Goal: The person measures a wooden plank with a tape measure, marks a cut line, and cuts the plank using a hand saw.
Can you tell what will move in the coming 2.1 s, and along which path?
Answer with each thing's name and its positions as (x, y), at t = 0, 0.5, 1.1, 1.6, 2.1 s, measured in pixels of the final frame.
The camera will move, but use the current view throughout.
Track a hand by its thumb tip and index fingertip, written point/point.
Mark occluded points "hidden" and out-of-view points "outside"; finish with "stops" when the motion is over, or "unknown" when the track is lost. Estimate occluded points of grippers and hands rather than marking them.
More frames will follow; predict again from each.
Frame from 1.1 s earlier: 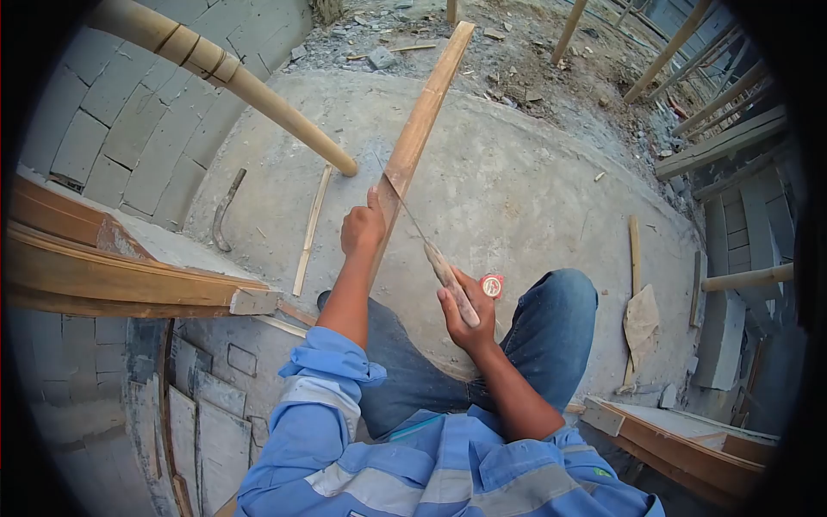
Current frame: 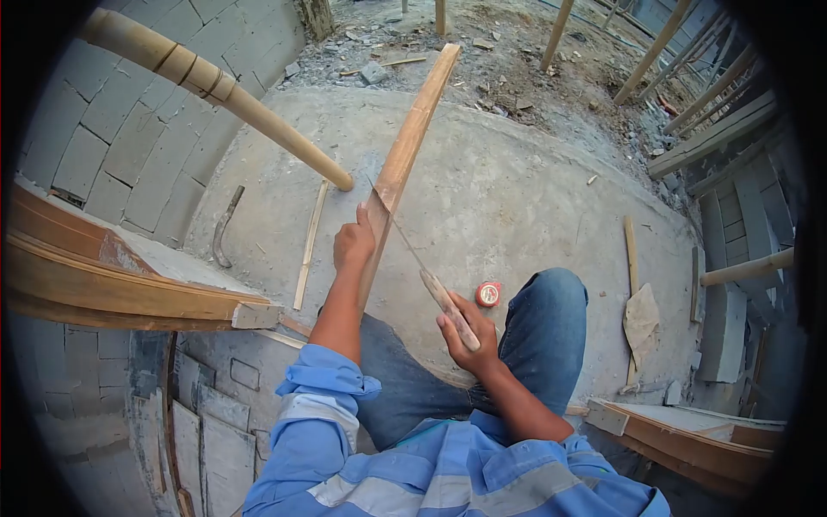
hand saw with wooden handle: (425, 273) (431, 287) (384, 202) (423, 207) (440, 158)
long wooden plank: (382, 207) (379, 207) (374, 222) (370, 250) (358, 249)
left hand: (362, 205)/(357, 235) (359, 205)/(355, 237) (358, 205)/(353, 239) (359, 205)/(354, 238) (357, 236)/(338, 242)
right hand: (441, 316)/(450, 290) (443, 328)/(452, 301) (392, 239)/(398, 223) (437, 261)/(446, 233) (454, 190)/(462, 168)

